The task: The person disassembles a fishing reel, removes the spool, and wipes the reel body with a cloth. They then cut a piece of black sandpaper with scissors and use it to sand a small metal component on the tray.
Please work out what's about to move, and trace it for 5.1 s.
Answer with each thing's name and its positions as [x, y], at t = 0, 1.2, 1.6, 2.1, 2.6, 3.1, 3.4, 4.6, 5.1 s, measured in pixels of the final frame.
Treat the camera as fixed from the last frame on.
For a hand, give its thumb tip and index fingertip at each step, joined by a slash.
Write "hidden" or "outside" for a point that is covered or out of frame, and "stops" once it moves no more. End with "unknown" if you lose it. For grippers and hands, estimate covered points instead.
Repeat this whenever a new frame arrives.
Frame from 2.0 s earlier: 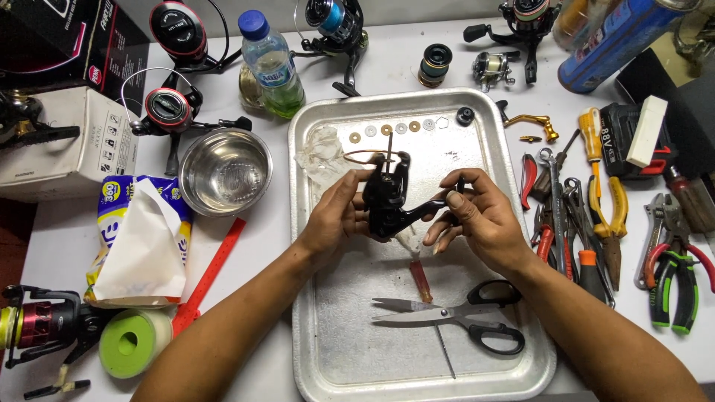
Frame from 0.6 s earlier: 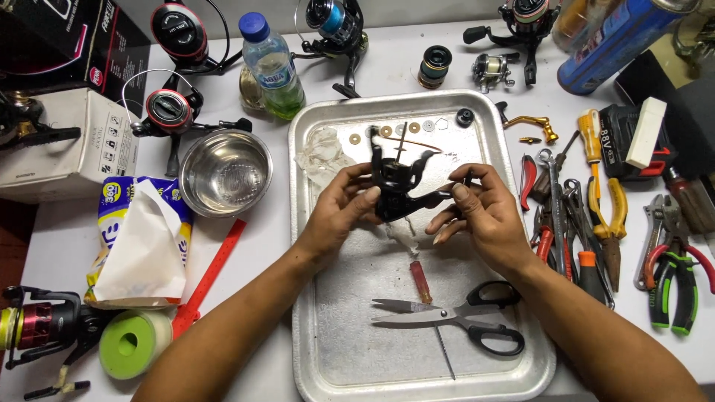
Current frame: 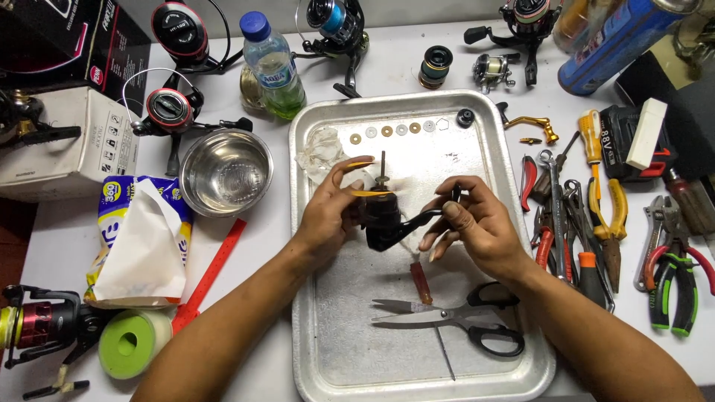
black spinning reel with gold bail: [383, 214] [389, 202] stops
left hand: [359, 177]/[371, 157] [368, 187]/[379, 164] [373, 193]/[383, 169] [358, 194]/[363, 160] [340, 167]/[372, 161] [351, 179]/[373, 164] [376, 195]/[378, 166] [386, 207]/[375, 156] [348, 175]/[367, 155]

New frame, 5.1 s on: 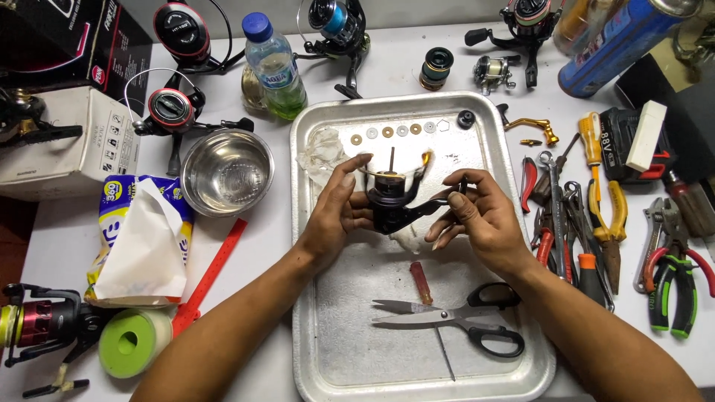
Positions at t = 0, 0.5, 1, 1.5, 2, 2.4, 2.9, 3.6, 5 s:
left hand: [349, 177]/[368, 156] [373, 193]/[382, 171] [369, 182]/[376, 161] [347, 184]/[363, 159] [345, 177]/[370, 159] [364, 185]/[383, 176] [362, 187]/[365, 156] [348, 177]/[373, 166] [380, 204]/[384, 169]

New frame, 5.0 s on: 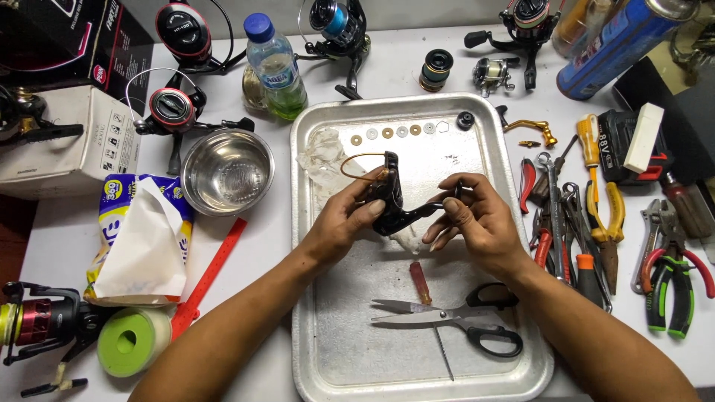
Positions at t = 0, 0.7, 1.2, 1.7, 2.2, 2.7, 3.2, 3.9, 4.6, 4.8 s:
left hand: [380, 203]/[383, 169] [353, 190]/[355, 153] [347, 183]/[362, 156] [355, 183]/[369, 163] [378, 197]/[379, 170] [385, 201]/[385, 166] [348, 177]/[359, 158] [375, 206]/[379, 168] [395, 222]/[379, 185] [385, 213]/[372, 179]

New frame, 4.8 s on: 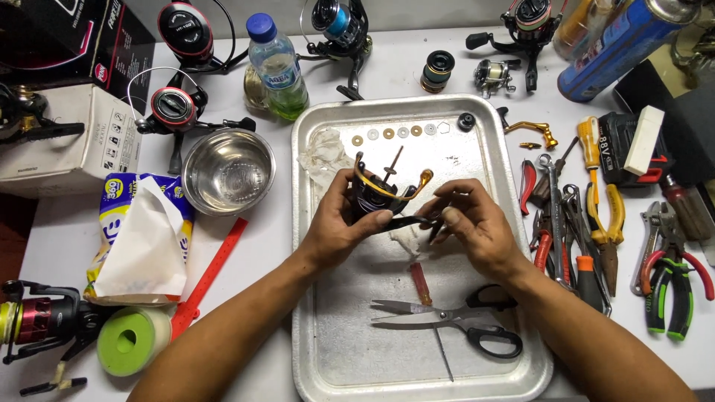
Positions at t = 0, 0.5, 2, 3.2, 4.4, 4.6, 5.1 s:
black spinning reel with gold bail: [378, 200] [393, 229] [389, 235] [388, 244] [352, 204] [336, 197] [333, 183]
small metal shaft bearing: [390, 171] hidden hidden [438, 245] [446, 195] [449, 192] [451, 175]
left hand: [386, 214]/[373, 179] [401, 251]/[402, 202] [395, 255]/[409, 206] [389, 255]/[413, 213] [346, 190]/[369, 159] [330, 183]/[358, 153] [327, 183]/[357, 150]
right hand: [445, 211]/[437, 191] [434, 233]/[425, 206] [439, 242]/[419, 221] [457, 247]/[447, 242] [454, 196]/[448, 190] [453, 191]/[449, 184] [457, 164]/[446, 168]

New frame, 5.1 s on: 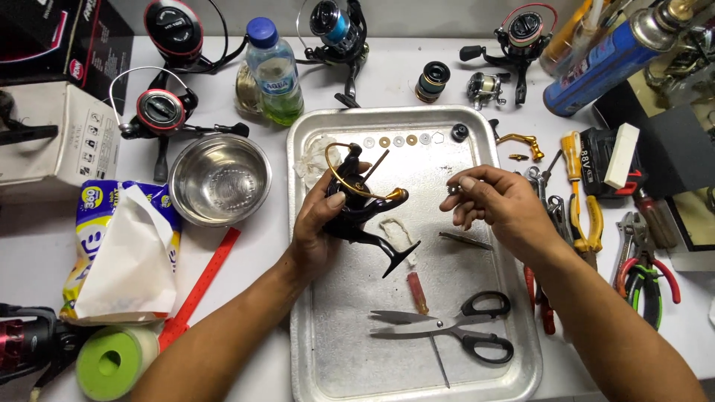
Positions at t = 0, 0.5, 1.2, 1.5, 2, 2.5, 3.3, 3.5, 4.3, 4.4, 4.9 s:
black spinning reel with gold bail: [354, 205] [371, 182] [374, 202] [409, 206] [464, 203] [462, 214] [450, 214] stops
stained white tissue sheet: [314, 162] [314, 162] [314, 162] [314, 162] [314, 162] [314, 162] [345, 183] [351, 190] [396, 230] [399, 232] [394, 226]
small metal shaft bearing: [454, 189] [448, 165] hidden hidden hidden hidden hidden hidden [420, 236] [418, 238] hidden
left hand: [338, 199]/[364, 164] [343, 199]/[369, 161] [368, 192]/[355, 161] [389, 203]/[362, 165] [437, 183]/[407, 159] [443, 196]/[418, 171] [349, 206]/[341, 175] [345, 197]/[347, 186] [406, 234]/[404, 210] [404, 230]/[399, 207] [407, 227]/[397, 201]
right hand: [461, 179]/[449, 182] [453, 166]/[448, 162] [455, 193]/[451, 189] [477, 214]/[472, 207] [504, 213]/[500, 207] [489, 226]/[481, 218] [481, 210]/[474, 198] [455, 209]/[449, 200] [425, 230]/[420, 220] [425, 230]/[419, 217] [427, 221]/[426, 187]

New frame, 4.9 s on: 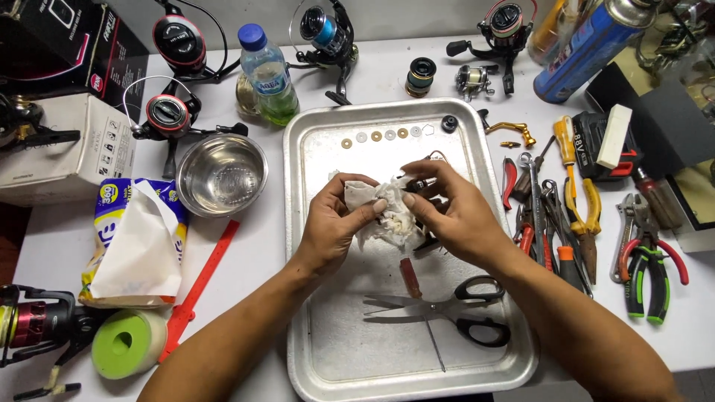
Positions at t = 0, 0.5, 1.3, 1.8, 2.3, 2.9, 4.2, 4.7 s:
stained white tissue sheet: [382, 211] [376, 213] [380, 212] [380, 214] [376, 212] [386, 224] [390, 225] [392, 233]
left hand: [387, 205]/[378, 182] [382, 212]/[375, 188] [380, 203]/[375, 182] [376, 205]/[380, 179] [335, 176]/[384, 178] [389, 212]/[385, 198] [386, 212]/[390, 204] [384, 208]/[389, 200]
right hand: [405, 198]/[406, 168] [406, 200]/[397, 203] [406, 197]/[403, 196] [408, 193]/[407, 195] [407, 192]/[406, 194] [401, 210]/[398, 206] [400, 211]/[396, 213] [400, 214]/[396, 218]

